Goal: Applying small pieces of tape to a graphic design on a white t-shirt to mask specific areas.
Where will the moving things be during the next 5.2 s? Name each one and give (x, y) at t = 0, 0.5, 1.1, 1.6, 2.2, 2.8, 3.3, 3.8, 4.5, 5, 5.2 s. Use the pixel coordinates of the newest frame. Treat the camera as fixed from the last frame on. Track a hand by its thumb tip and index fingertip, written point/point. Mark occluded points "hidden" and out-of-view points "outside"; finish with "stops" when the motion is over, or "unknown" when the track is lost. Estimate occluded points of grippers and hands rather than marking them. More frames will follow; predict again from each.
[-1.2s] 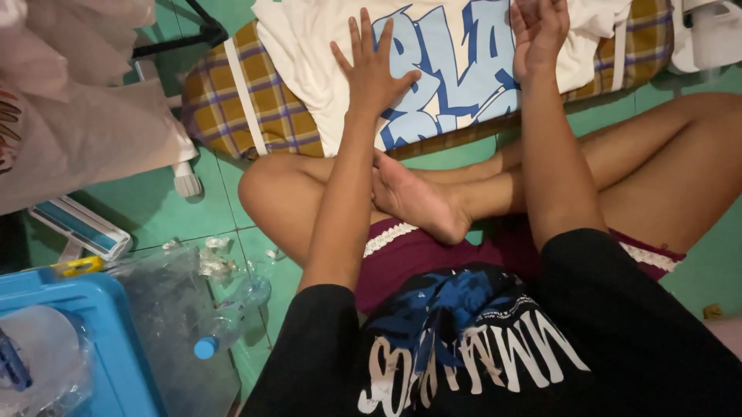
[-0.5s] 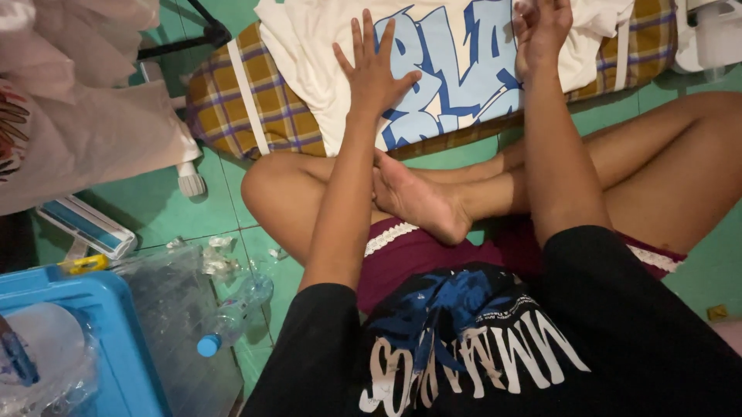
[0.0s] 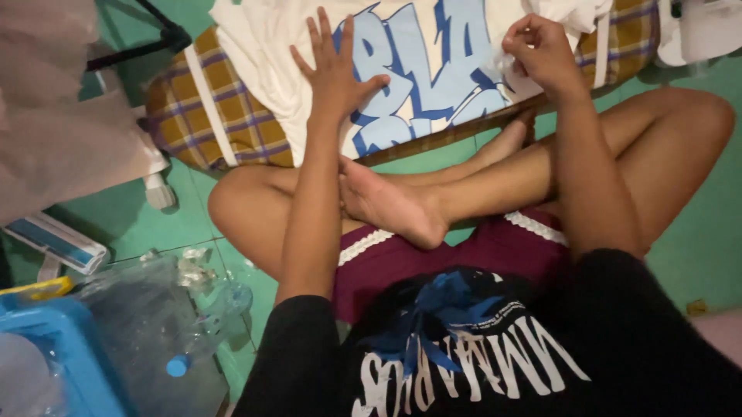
small piece of clear tape: (503, 60) (473, 40) (433, 93) (402, 123) (408, 118) (404, 109) (409, 101) (429, 120) (404, 106) (397, 109) (401, 104)
left hand: (396, 76)/(350, 14) (397, 89)/(349, 21) (389, 87)/(367, 31) (389, 88)/(370, 37) (407, 134)/(384, 49) (401, 130)/(384, 48) (397, 140)/(399, 73) (395, 145)/(392, 71) (407, 129)/(381, 38) (398, 128)/(381, 42) (401, 132)/(382, 42)
right hand: (504, 35)/(510, 38) (482, 28)/(482, 16) (435, 82)/(440, 80) (405, 125)/(402, 115) (405, 125)/(406, 122) (410, 126)/(407, 104) (403, 106)/(402, 106) (425, 110)/(426, 109) (406, 119)/(399, 110) stops

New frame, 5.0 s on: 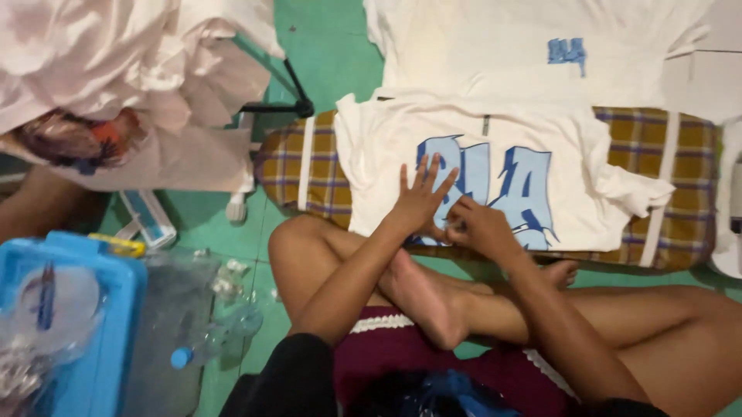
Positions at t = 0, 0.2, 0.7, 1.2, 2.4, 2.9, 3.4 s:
small piece of clear tape: (452, 224) (457, 221) (457, 224) (497, 227) (450, 224) (453, 222) (462, 229)
left hand: (448, 238)/(458, 169) (449, 242)/(458, 170) (447, 241)/(455, 179) (428, 259)/(451, 198) (447, 241)/(444, 173) (444, 242)/(444, 173) (440, 248)/(445, 176)
right hand: (454, 235)/(454, 220) (455, 231)/(456, 223) (454, 227)/(453, 222) (496, 215)/(499, 218) (453, 240)/(444, 216) (459, 231)/(453, 215) (458, 245)/(457, 246)

